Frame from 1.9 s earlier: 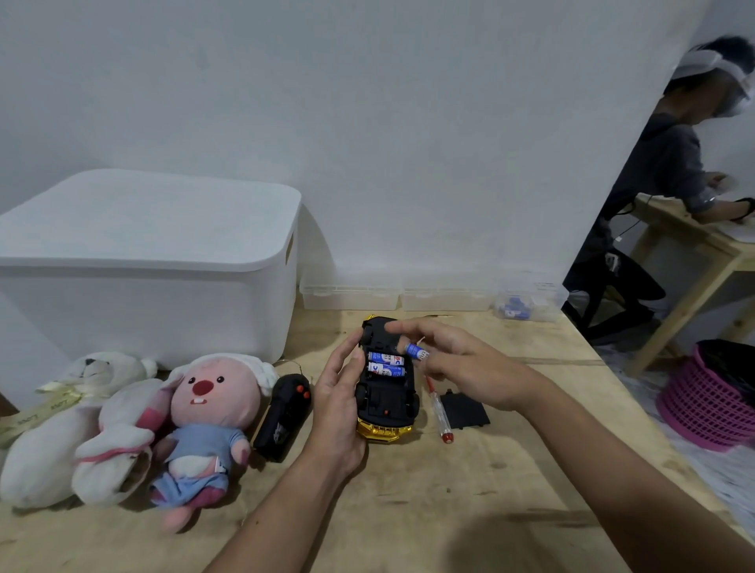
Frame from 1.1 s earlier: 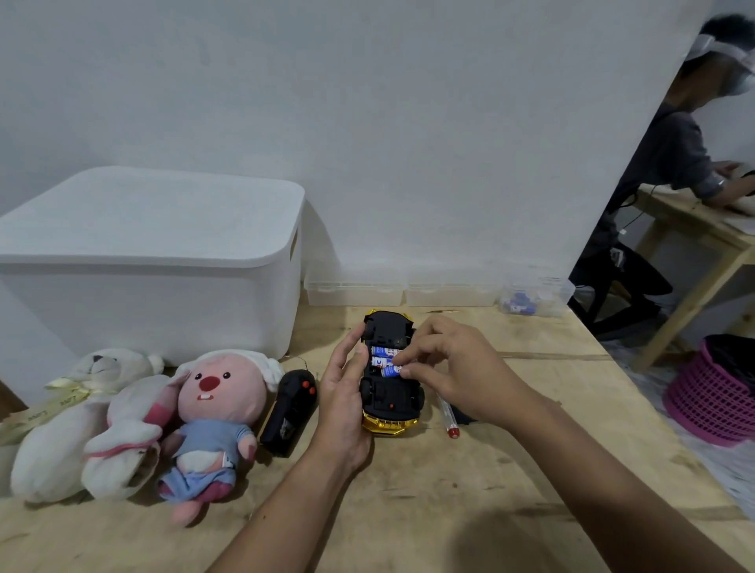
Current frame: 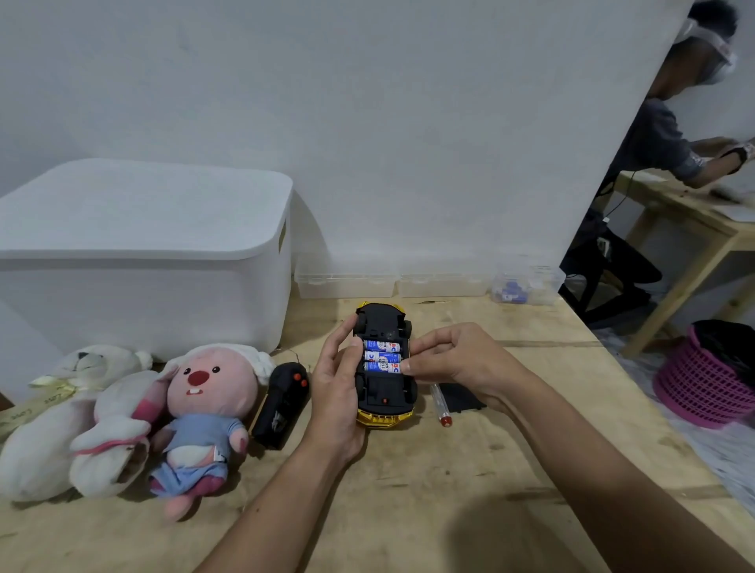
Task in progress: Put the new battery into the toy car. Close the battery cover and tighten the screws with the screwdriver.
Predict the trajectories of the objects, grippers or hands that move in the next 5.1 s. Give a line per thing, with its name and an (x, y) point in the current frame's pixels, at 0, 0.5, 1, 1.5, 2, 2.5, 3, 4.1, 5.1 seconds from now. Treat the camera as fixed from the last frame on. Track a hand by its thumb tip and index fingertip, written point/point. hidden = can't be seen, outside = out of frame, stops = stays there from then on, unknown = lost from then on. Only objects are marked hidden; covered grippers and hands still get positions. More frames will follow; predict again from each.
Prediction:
black battery cover: (462, 398) (462, 398) (462, 398) (467, 391) (428, 334) (388, 349) (386, 352) (388, 355) (391, 357)
left hand: (360, 341)/(359, 317) (359, 342)/(356, 317) (359, 340)/(358, 317) (361, 340)/(359, 317) (363, 340)/(363, 317) (359, 338)/(363, 315) (359, 337)/(362, 315) (371, 341)/(361, 313) (383, 350)/(364, 313)
right hand: (405, 375)/(410, 356) (400, 372)/(409, 357) (460, 346)/(456, 338) (468, 397)/(466, 371) (441, 328)/(439, 314) (400, 338)/(398, 323) (397, 339)/(395, 323) (400, 331)/(409, 319) (395, 365)/(399, 330)

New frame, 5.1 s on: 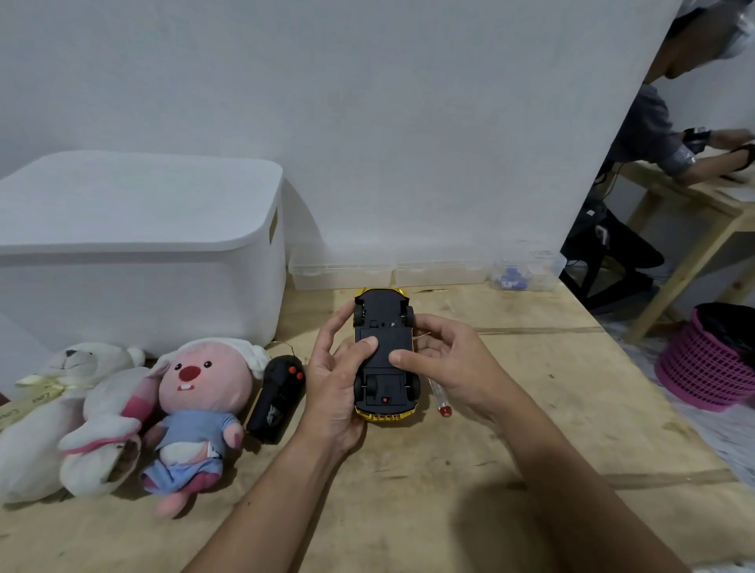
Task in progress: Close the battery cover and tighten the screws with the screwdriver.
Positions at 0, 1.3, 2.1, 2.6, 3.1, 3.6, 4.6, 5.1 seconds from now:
red screwdriver with clear handle: (439, 396) (432, 369) (454, 306) (448, 306) (437, 301) (427, 292) (415, 285) (418, 282)
right hand: (391, 355)/(395, 319) (433, 374)/(450, 384) (467, 295)/(463, 289) (459, 298)/(459, 290) (430, 294)/(444, 270) (416, 285)/(437, 262) (427, 279)/(429, 245) (424, 267)/(428, 238)

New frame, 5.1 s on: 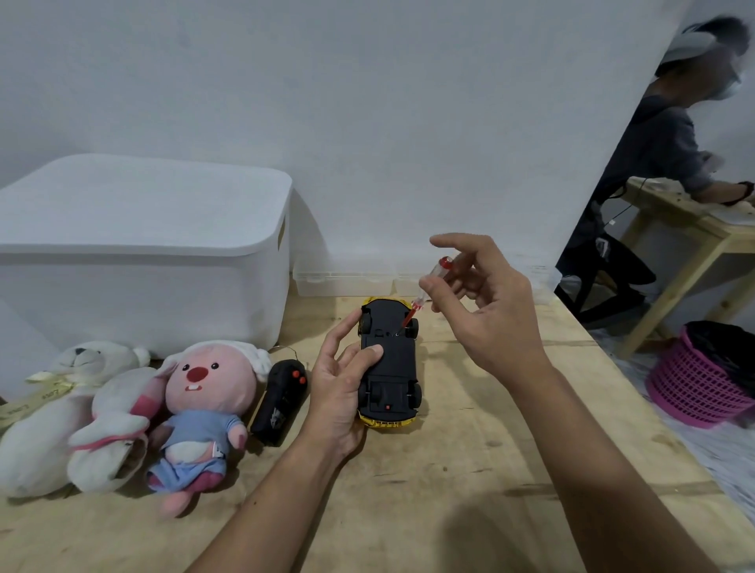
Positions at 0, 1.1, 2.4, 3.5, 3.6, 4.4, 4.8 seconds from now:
black battery cover: (392, 357) (391, 356) (387, 355) (391, 357) (392, 357) (386, 354) (378, 347)
red screwdriver with clear handle: (425, 293) (420, 295) (428, 299) (419, 293) (419, 293) (443, 322) (401, 258)
left hand: (384, 350)/(365, 312) (384, 351)/(365, 311) (380, 350)/(361, 311) (381, 350)/(364, 313) (382, 351)/(364, 312) (377, 347)/(358, 311) (368, 341)/(349, 309)
right hand: (428, 278)/(433, 251) (437, 285)/(428, 262) (422, 291)/(420, 273) (414, 289)/(421, 272) (410, 291)/(421, 270) (452, 321)/(439, 317) (405, 272)/(401, 262)

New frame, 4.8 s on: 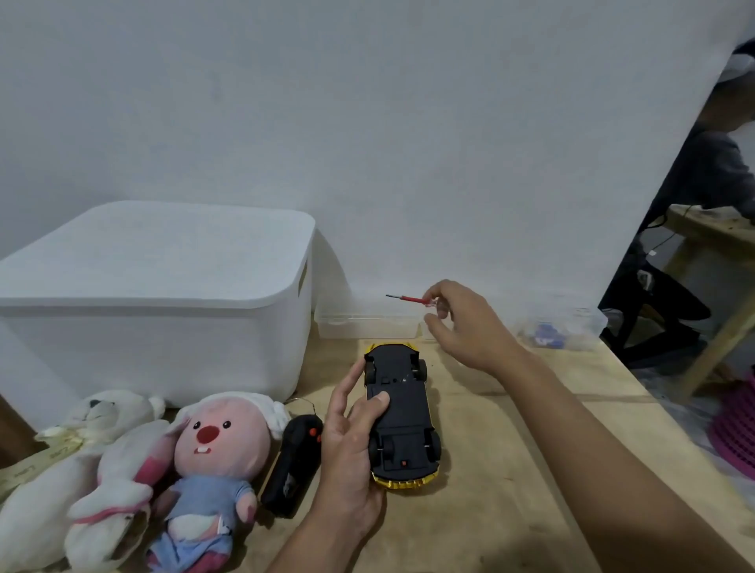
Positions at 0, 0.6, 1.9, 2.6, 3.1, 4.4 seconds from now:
red screwdriver with clear handle: (427, 301) (402, 325) (398, 314) (382, 326) (393, 320) (354, 309)
clear plastic case: (367, 325) (367, 325) (367, 325) (358, 321) (358, 315) (352, 317)
right hand: (431, 316)/(427, 305) (396, 331)/(394, 317) (383, 310)/(386, 308) (382, 316)/(375, 318) (384, 301)/(389, 311) (373, 310)/(366, 302)

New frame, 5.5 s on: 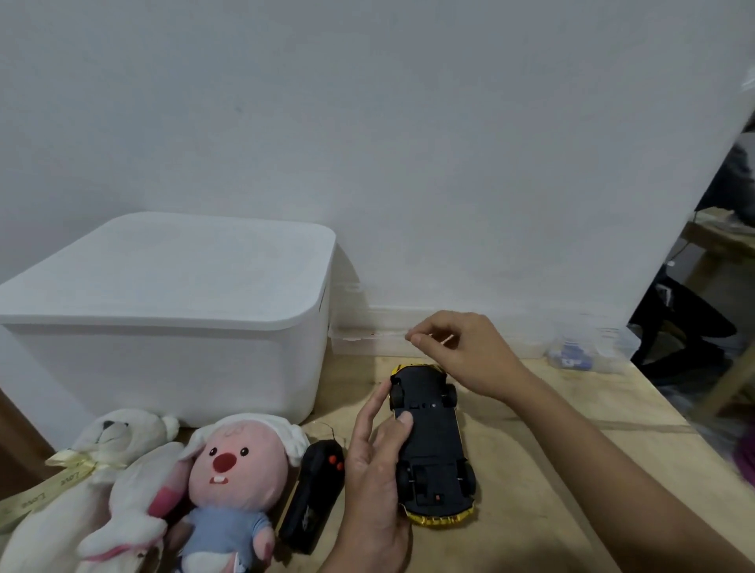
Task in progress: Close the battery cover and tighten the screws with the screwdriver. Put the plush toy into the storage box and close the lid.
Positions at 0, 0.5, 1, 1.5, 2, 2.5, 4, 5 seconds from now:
yellow toy car: (431, 443) (442, 454) (475, 486) (488, 499) (475, 489) (476, 491) (454, 469) (454, 469)
white storage box lid: (179, 269) (179, 269) (179, 269) (179, 269) (179, 269) (179, 269) (198, 273) (245, 227)
left hand: (416, 417)/(397, 379) (422, 436)/(404, 385) (456, 477)/(432, 420) (470, 503)/(442, 427) (450, 474)/(436, 417) (439, 479)/(428, 419) (70, 258)/(77, 249) (95, 187)/(97, 176)
right hand: (417, 334)/(410, 338) (428, 452)/(442, 396) (483, 470)/(468, 442) (504, 500)/(490, 438) (502, 494)/(483, 432) (500, 495)/(485, 433) (283, 263)/(306, 260) (388, 218)/(401, 213)

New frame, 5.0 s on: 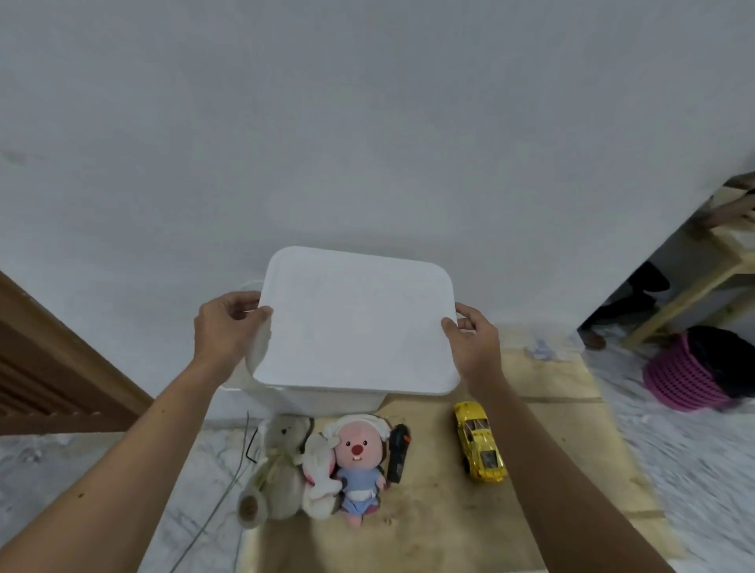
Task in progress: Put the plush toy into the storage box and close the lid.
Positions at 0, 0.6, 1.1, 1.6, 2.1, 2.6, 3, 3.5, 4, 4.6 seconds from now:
white storage box lid: (356, 323) (574, 417) (573, 449) (560, 447) (559, 448) (570, 445) stops
white teddy bear: (278, 468) (278, 468) (278, 468) (278, 468) (278, 468) (278, 468) (278, 468) (278, 468) (279, 447) (288, 446)
left hand: (268, 312)/(263, 300) (497, 395)/(486, 391) (518, 448)/(496, 428) (518, 454)/(489, 428) (518, 456)/(489, 431) (524, 444)/(502, 413) (413, 414)/(389, 391) (319, 449)/(268, 432) (335, 467)/(274, 426) (330, 470)/(281, 425)
right hand: (448, 320)/(452, 309) (668, 416)/(666, 401) (648, 445)/(647, 430) (620, 448)/(627, 427) (619, 449)/(629, 429) (606, 441)/(624, 419) (478, 425)/(492, 394) (363, 457)/(400, 428) (339, 475)/(386, 438) (333, 475)/(383, 432)

